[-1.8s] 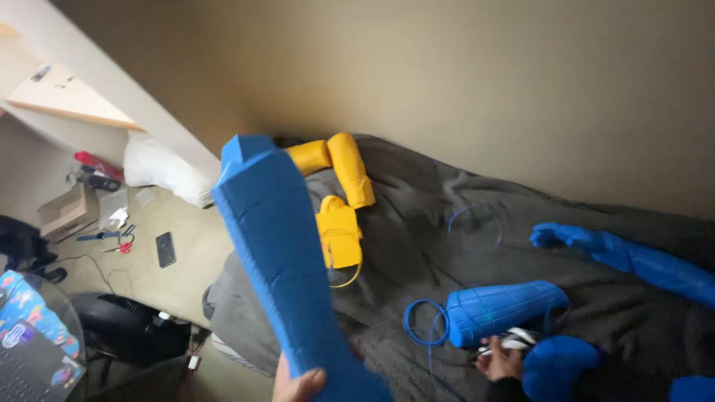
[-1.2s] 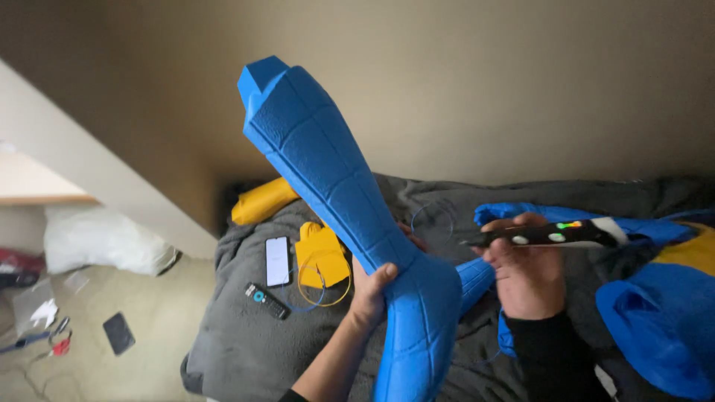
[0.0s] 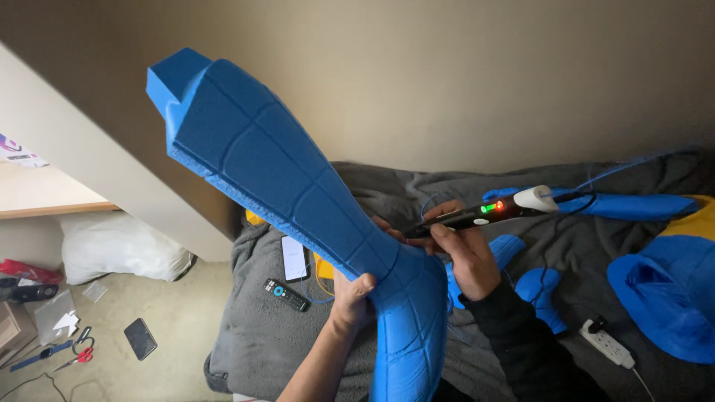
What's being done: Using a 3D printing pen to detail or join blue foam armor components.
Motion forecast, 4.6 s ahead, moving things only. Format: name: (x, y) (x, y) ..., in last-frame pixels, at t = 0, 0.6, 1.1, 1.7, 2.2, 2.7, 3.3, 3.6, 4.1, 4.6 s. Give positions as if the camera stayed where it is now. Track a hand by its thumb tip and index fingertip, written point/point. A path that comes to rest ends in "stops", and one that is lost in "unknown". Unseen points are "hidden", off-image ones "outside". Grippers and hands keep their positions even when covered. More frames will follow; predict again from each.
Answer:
blue leg and foot piece: (330, 218) (330, 213) (333, 213) (339, 212) (341, 210) (342, 212) (338, 207) (339, 209) (334, 202) (341, 150)
black and white 3D pen: (486, 212) (491, 221) (488, 222) (489, 226) (491, 226) (494, 228) (494, 225) (489, 224) (481, 219) (502, 169)
left hand: (372, 282)/(383, 226) (373, 289)/(381, 236) (382, 292)/(385, 227) (387, 288)/(389, 228) (388, 287)/(389, 226) (387, 286)/(389, 225) (378, 276)/(382, 222) (377, 272)/(380, 219) (378, 262)/(377, 217) (399, 204)/(385, 165)
right hand: (436, 229)/(429, 221) (439, 232)/(436, 231) (431, 236)/(434, 231) (433, 238)/(435, 233) (434, 240)/(436, 236) (436, 242)/(435, 238) (437, 238)/(439, 233) (433, 236)/(435, 234) (428, 230)/(422, 227) (443, 181)/(441, 179)

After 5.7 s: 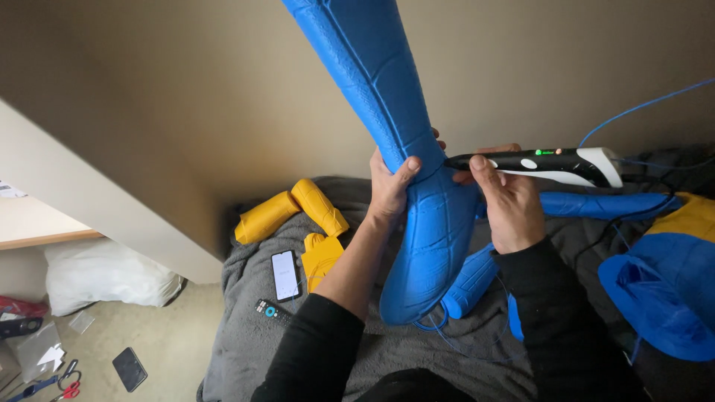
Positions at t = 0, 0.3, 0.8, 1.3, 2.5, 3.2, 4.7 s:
blue leg and foot piece: (397, 117) (396, 117) (395, 120) (399, 122) (409, 128) (414, 135) (405, 138)
black and white 3D pen: (536, 164) (539, 165) (534, 171) (533, 174) (544, 178) (547, 184) (546, 192)
left hand: (417, 161)/(421, 128) (417, 161)/(418, 124) (415, 165)/(418, 128) (415, 169)/(419, 130) (425, 181)/(427, 133) (429, 190)/(434, 137) (419, 196)/(432, 143)
right hand: (477, 158)/(472, 162) (478, 160)/(475, 161) (476, 165)/(472, 170) (475, 170)/(471, 170) (487, 169)/(484, 173) (489, 172)/(488, 173) (486, 179)/(485, 179)

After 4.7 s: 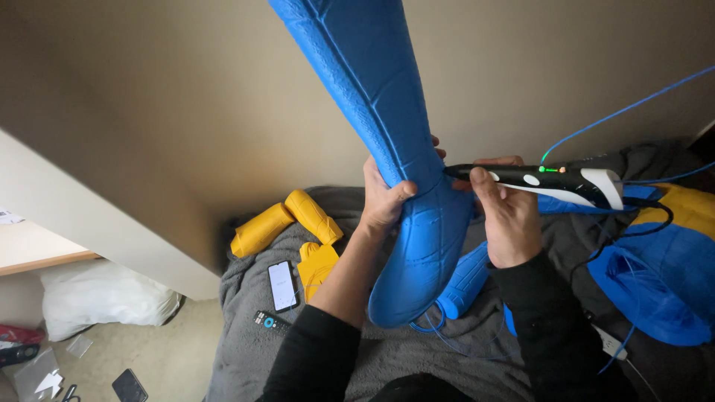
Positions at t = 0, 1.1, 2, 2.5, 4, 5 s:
blue leg and foot piece: (393, 132) (403, 202) (401, 204) (382, 179) (409, 80) (410, 89)
black and white 3D pen: (538, 181) (525, 224) (533, 241) (525, 226) (570, 103) (567, 114)
left hand: (410, 191)/(421, 136) (421, 232)/(420, 213) (424, 252)/(429, 220) (407, 230)/(419, 194) (434, 112)/(418, 76) (444, 122)/(418, 83)
right hand: (477, 171)/(477, 170) (477, 229)/(475, 228) (478, 235)/(475, 238) (470, 212)/(465, 216) (506, 95)/(487, 111) (503, 104)/(487, 114)

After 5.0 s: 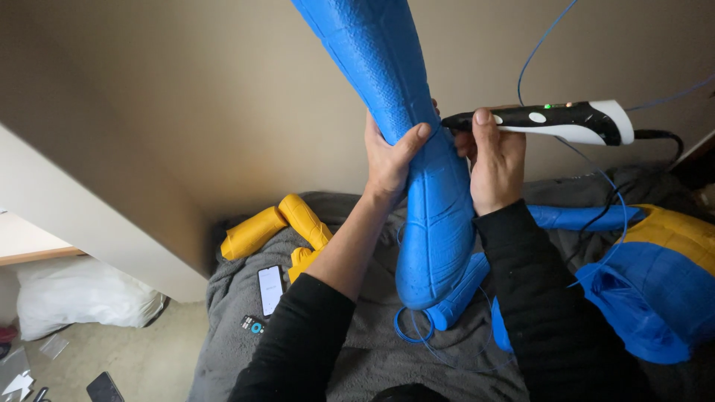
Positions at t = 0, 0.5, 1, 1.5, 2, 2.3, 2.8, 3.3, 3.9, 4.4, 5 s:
blue leg and foot piece: (397, 95) (399, 99) (397, 98) (400, 100) (396, 98) (392, 97) (391, 98) (395, 111) (391, 219) (400, 282) (401, 280)
black and white 3D pen: (542, 121) (542, 128) (542, 130) (548, 132) (548, 129) (543, 129) (538, 130) (534, 139) (510, 287) (485, 358) (465, 347)
left hand: (427, 125)/(405, 91) (433, 132)/(414, 97) (389, 125)/(411, 96) (396, 125)/(411, 92) (393, 125)/(405, 96) (388, 127)/(397, 99) (387, 129)/(396, 102) (390, 136)/(396, 110) (393, 261)/(387, 234) (406, 324)/(398, 284) (399, 315)/(403, 281)
right hand: (482, 111)/(469, 121) (482, 116)/(469, 130) (482, 118)/(471, 128) (488, 120)/(476, 132) (486, 118)/(476, 129) (481, 120)/(474, 126) (479, 118)/(474, 124) (475, 126)/(468, 137) (474, 268)/(457, 262) (466, 337)/(453, 328) (441, 329)/(444, 321)

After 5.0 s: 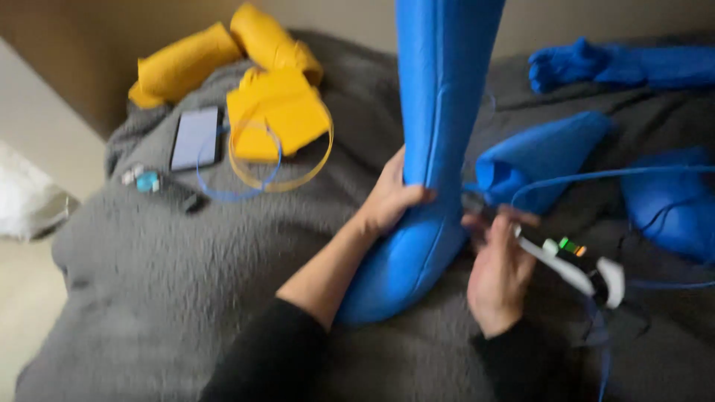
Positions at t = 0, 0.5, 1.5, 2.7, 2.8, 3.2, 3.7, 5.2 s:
blue leg and foot piece: (438, 134) (424, 133) (422, 130) (420, 134) stops
black and white 3D pen: (550, 250) (637, 127) (535, 221) (526, 226) (524, 227) (519, 231) (506, 239) (504, 242)
left hand: (431, 195)/(438, 144) (427, 187)/(423, 140) (413, 156)/(428, 128) (410, 161)/(422, 123) stops
right hand: (504, 221)/(506, 212) (596, 124)/(586, 134) (468, 192)/(477, 186) (455, 197)/(473, 190) (454, 198)/(472, 191) (447, 203)/(469, 194) (436, 208)/(459, 199) (435, 207)/(459, 198)

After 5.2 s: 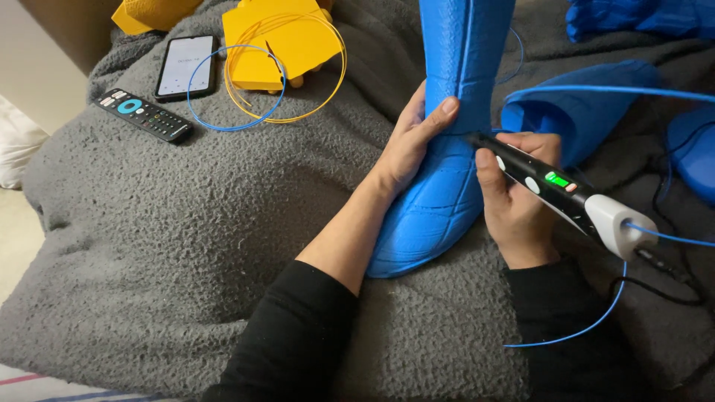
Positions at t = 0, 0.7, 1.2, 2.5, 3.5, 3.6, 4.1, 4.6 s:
blue leg and foot piece: (460, 78) (458, 79) (461, 79) (460, 78) (463, 63) (465, 65) (464, 66) (461, 70)
black and white 3D pen: (559, 192) (569, 185) (565, 188) (535, 173) (548, 183) (550, 184) (558, 186) (549, 192)
left hand: (451, 103)/(460, 73) (449, 105)/(459, 75) (453, 104)/(459, 74) (454, 100)/(461, 69) (453, 113)/(456, 79) stops
right hand: (478, 154)/(504, 147) (492, 148)/(515, 144) (485, 153)/(510, 143) (462, 144)/(490, 132) (476, 152)/(498, 145) (476, 153)/(498, 149) (482, 155)/(503, 149) (473, 160)/(496, 151)

